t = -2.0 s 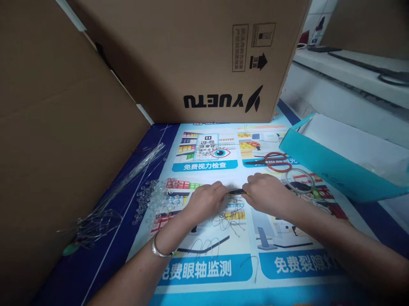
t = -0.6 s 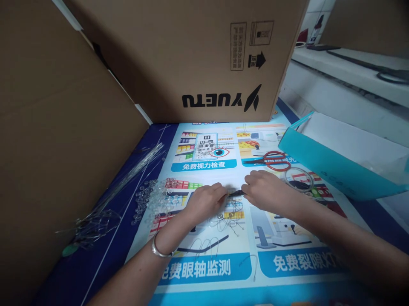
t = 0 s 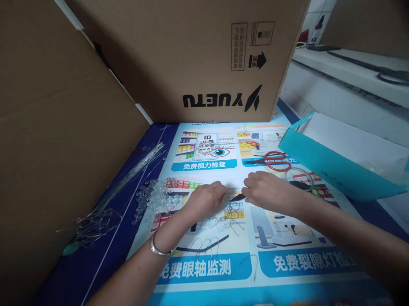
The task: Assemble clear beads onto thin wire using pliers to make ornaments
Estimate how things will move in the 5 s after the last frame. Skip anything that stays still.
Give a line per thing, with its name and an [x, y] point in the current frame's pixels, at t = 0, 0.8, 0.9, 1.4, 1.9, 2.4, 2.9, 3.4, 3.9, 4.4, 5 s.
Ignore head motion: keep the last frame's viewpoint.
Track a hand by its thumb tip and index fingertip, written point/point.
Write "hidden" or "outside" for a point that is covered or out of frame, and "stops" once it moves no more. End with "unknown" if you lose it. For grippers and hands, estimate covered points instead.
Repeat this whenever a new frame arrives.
right hand: [249, 198]/[251, 198] [246, 202]/[254, 215] [246, 200]/[254, 214] stops

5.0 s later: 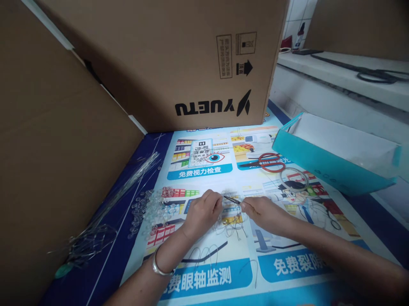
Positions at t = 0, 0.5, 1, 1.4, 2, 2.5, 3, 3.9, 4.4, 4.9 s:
yellow-handled pliers: [239, 202] [242, 204] [242, 203] [241, 205] [242, 209] [246, 209] [245, 201] [243, 201] [243, 202] [248, 199]
right hand: [242, 203]/[250, 215] [246, 206]/[255, 215] [241, 201]/[248, 214] [239, 199]/[243, 213] [239, 201]/[241, 221] [247, 204]/[250, 216] [247, 201]/[256, 206] [245, 204]/[250, 207] [245, 204]/[253, 208] [251, 203]/[254, 202]

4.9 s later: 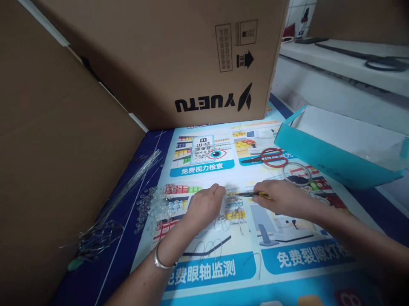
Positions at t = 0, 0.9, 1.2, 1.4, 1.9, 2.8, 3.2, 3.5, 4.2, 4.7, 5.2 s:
yellow-handled pliers: [251, 195] [248, 193] [256, 203] [247, 208] [250, 200] [234, 194] [235, 194] [238, 193] [239, 192] [237, 194] [236, 195]
right hand: [254, 198]/[257, 197] [251, 195]/[255, 196] [259, 205]/[261, 204] [250, 212]/[253, 210] [254, 204]/[256, 201] [241, 195]/[244, 197] [243, 195]/[246, 198] [242, 197]/[246, 196] [242, 196]/[243, 194] [241, 198]/[244, 196] [244, 197]/[245, 198]

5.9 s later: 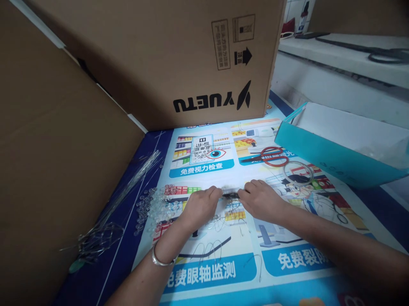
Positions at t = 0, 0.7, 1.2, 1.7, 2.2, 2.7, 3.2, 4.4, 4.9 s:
yellow-handled pliers: [236, 196] [239, 196] [241, 195] [241, 196] [241, 196] [241, 196] [240, 196] [261, 210] [256, 224]
beaded wire ornament: [225, 206] [225, 205] [225, 205] [226, 205] [225, 205] [226, 205] [225, 205] [219, 200] [221, 198]
right hand: [243, 198]/[245, 198] [243, 199]/[244, 197] [247, 201]/[245, 197] [246, 200]/[244, 197] [246, 200]/[245, 197] [246, 199]/[246, 198] [246, 199]/[245, 197] [264, 212]/[268, 209] [272, 230]/[264, 223]

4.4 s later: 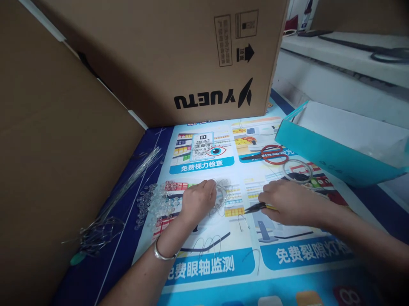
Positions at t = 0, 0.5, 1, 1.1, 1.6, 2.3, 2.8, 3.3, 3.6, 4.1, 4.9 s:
yellow-handled pliers: [260, 207] [255, 220] [256, 217] [255, 214] [254, 199] [254, 202] [258, 199] [258, 199] [257, 203] [256, 199] [254, 203]
beaded wire ornament: [219, 196] [221, 194] [220, 193] [218, 192] [218, 186] stops
short bent wire piece: [241, 221] [241, 221] [240, 218] [240, 214] [234, 197] [238, 200] [237, 198] [237, 198] [236, 200] [232, 198] [237, 201]
left hand: [212, 188]/[212, 189] [212, 188]/[213, 189] [212, 187]/[213, 185] [211, 185]/[212, 183] [232, 197]/[229, 199] [237, 202]/[238, 206] [234, 200]/[238, 201] [237, 200]/[236, 203] [238, 202]/[235, 204] [227, 195]/[230, 203] [237, 201]/[238, 216]
right hand: [263, 208]/[267, 205] [271, 225]/[263, 220] [271, 220]/[266, 219] [270, 217]/[266, 217] [260, 206]/[260, 199] [261, 207]/[260, 200] [262, 206]/[258, 197] [263, 207]/[257, 198] [261, 210]/[254, 204] [259, 205]/[256, 205] [258, 209]/[255, 208]

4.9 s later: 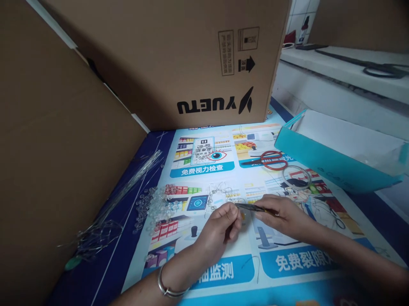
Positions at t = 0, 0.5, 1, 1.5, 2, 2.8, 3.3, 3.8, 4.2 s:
yellow-handled pliers: [254, 208] [253, 204] [232, 185] [226, 185] stops
beaded wire ornament: [220, 193] [220, 193] [218, 200] stops
short bent wire piece: [237, 206] [235, 202] [215, 188] [212, 188] hidden hidden hidden hidden hidden
left hand: [237, 206]/[238, 221] [233, 202]/[236, 216] [209, 197]/[212, 191] stops
right hand: [258, 214]/[255, 213] [257, 210]/[255, 212] [235, 190]/[235, 185] [230, 188]/[230, 184] stops

